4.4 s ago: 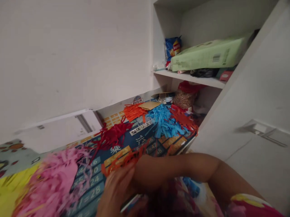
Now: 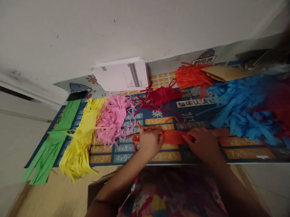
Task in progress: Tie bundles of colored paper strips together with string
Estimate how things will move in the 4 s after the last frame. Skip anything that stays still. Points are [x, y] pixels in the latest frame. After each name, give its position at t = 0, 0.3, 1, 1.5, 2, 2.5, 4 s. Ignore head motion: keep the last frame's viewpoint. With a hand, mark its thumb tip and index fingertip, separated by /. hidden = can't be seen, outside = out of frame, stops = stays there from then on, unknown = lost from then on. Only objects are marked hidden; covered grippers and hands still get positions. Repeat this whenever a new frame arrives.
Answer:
left hand: [163, 134]/[162, 135] [163, 133]/[162, 133] [163, 132]/[159, 135] [169, 146]/[167, 138] [163, 138]/[165, 138] [161, 129]/[158, 134] [162, 137]/[162, 136]
right hand: [184, 134]/[188, 138] [182, 134]/[187, 138] [184, 132]/[187, 137] [187, 141]/[181, 134] [185, 136]/[180, 137] [182, 130]/[185, 133] [180, 136]/[176, 136]

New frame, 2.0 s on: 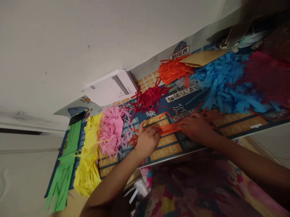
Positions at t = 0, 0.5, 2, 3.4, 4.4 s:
left hand: [160, 135]/[162, 134] [157, 128]/[155, 133] [159, 135]/[160, 134] [165, 137]/[163, 134] [160, 138]/[160, 138]
right hand: [180, 128]/[177, 130] [177, 123]/[181, 125] [175, 129]/[172, 130] [174, 128]/[176, 129] [180, 130]/[181, 131]

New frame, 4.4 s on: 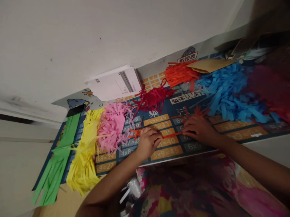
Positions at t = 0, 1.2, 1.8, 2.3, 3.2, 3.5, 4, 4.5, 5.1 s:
orange fringed paper bundle: [171, 135] [172, 136] [172, 136] [173, 136] [175, 138] [168, 136] [181, 160] [176, 160] [166, 154]
left hand: [162, 139]/[162, 138] [160, 138]/[160, 140] [162, 137]/[162, 138] [164, 140]/[165, 140] [167, 137]/[167, 138] [167, 137]/[165, 138] [165, 150]/[169, 150] [167, 147]/[169, 148] [160, 141]/[161, 142]
right hand: [182, 132]/[184, 133] [185, 133]/[187, 137] [183, 131]/[184, 134] [185, 134]/[184, 136] [182, 136]/[180, 135] [170, 135]/[172, 136] [170, 148]/[171, 149] [171, 148]/[173, 148] [172, 127]/[171, 126]

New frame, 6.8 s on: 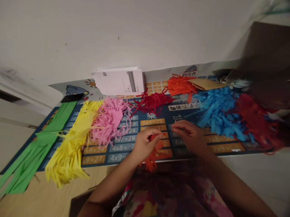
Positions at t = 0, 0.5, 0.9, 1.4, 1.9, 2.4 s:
orange fringed paper bundle: [153, 154] [152, 138] [153, 138] stops
left hand: [162, 134]/[162, 136] [165, 117]/[163, 120] [163, 116]/[163, 119] stops
right hand: [175, 127]/[173, 126] [187, 101]/[185, 101] [172, 110]/[171, 109] [164, 116]/[167, 115] stops

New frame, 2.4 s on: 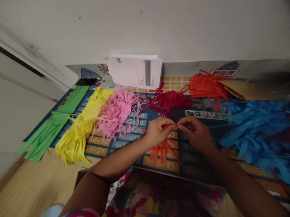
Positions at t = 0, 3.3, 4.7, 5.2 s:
orange fringed paper bundle: [162, 149] [170, 139] [176, 173] [177, 168]
white string: hidden hidden [204, 156] [183, 160]
left hand: [175, 125]/[176, 126] outside [190, 155]/[193, 158] [183, 156]/[186, 160]
right hand: [179, 125]/[179, 123] outside [197, 156]/[192, 155] [192, 158]/[188, 159]

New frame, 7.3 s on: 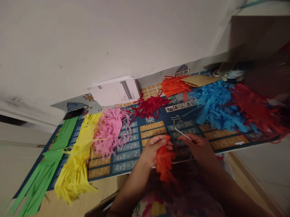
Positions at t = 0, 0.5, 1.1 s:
white string: [185, 136] [175, 145] [175, 138]
right hand: [181, 138]/[177, 140] [179, 140]/[177, 146] [177, 135]/[176, 139]

